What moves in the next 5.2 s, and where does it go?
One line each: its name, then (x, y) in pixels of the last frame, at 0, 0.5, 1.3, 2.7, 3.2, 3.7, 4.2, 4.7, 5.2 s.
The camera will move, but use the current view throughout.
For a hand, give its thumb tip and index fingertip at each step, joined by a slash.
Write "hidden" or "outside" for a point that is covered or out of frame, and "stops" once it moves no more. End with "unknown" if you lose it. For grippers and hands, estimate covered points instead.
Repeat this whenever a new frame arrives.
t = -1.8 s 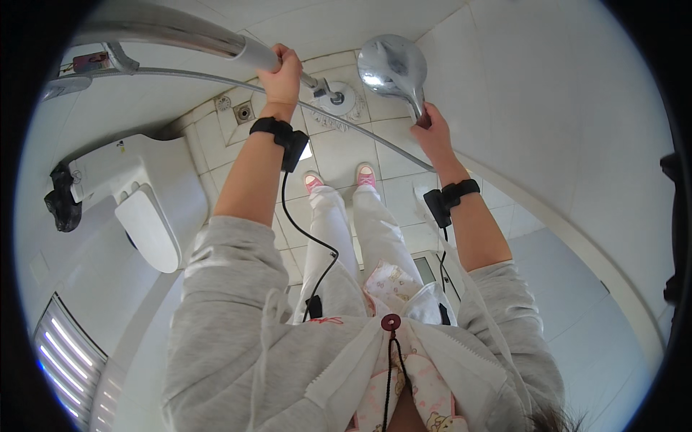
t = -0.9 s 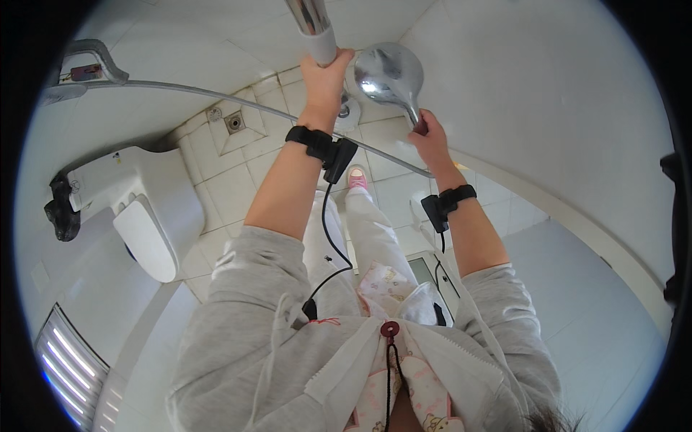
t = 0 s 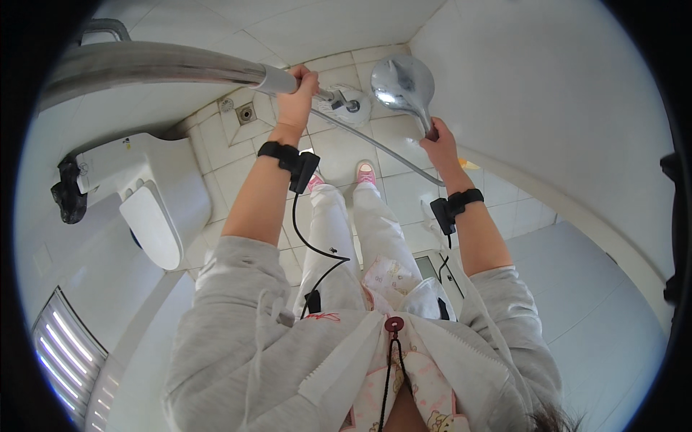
mop with metal handle: (278, 80) (243, 125) (255, 154) (255, 173) (259, 176) (259, 176) (261, 180) stops
chrome handheld shower head: (404, 87) (385, 92) (384, 86) (373, 75) (357, 70) (374, 80) (378, 77) (348, 67) (312, 72)
left hand: (313, 75)/(312, 85) (280, 111)/(281, 124) (281, 134)/(282, 141) (277, 149)/(283, 156) (280, 150)/(285, 158) stops
right hand: (421, 140)/(425, 122) (407, 143)/(410, 125) (404, 135)/(407, 119) (392, 125)/(396, 110) (379, 119)/(381, 104) (395, 127)/(396, 114) (395, 123)/(399, 109) (369, 117)/(371, 99) (346, 118)/(346, 99)

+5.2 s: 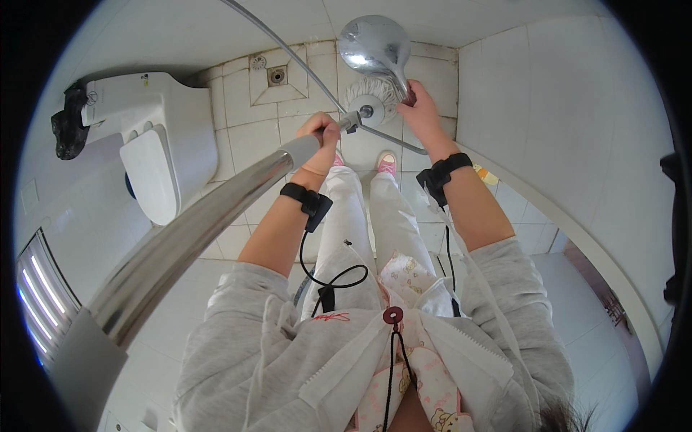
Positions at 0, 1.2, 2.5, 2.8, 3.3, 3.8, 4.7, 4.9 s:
mop with metal handle: (302, 150) (296, 147) (295, 146) (295, 144) (292, 139) (291, 140) (300, 133) (301, 128)
chrome handheld shower head: (375, 50) (389, 49) (403, 56) (410, 71) (432, 83) (433, 78) (436, 81) (439, 83)
left hand: (330, 123)/(331, 133) (328, 119)/(328, 130) (327, 117)/(328, 128) (328, 115)/(329, 126) (329, 113)/(329, 123) (327, 112)/(327, 123) (332, 113)/(333, 121) (335, 109)/(336, 117)
right hand: (398, 104)/(402, 86) (405, 101)/(411, 84) (414, 107)/(420, 93) (421, 122)/(427, 109) (438, 131)/(444, 120) (437, 127)/(445, 114) (439, 132)/(446, 119) (442, 134)/(450, 121)

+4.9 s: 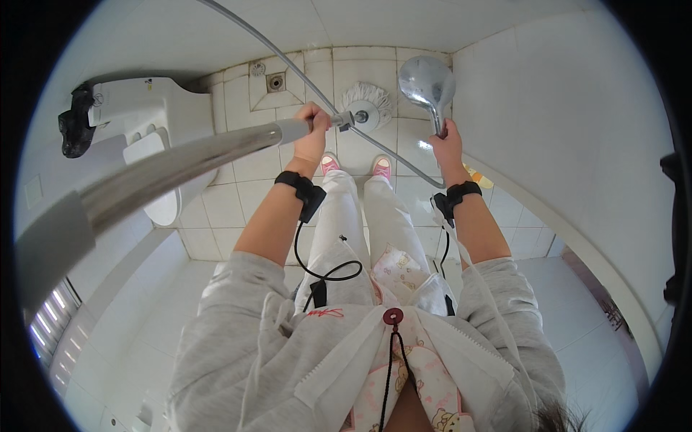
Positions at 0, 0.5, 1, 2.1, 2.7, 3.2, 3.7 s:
mop with metal handle: (292, 131) (312, 81) (327, 92) (304, 42) (301, 109) (295, 129) (326, 137)
chrome handheld shower head: (427, 86) (439, 100) (434, 100) stops
left hand: (323, 113)/(324, 120) (348, 90)/(341, 95) (356, 96)/(348, 100) (337, 58)/(335, 70) (324, 101)/(323, 109) (324, 117)/(322, 127) (343, 125)/(341, 133)
right hand: (431, 136)/(439, 123) (436, 153)/(445, 141) (429, 155)/(439, 142) (432, 152)/(442, 137) (430, 154)/(440, 138) (434, 154)/(441, 139) (435, 157)/(442, 141)

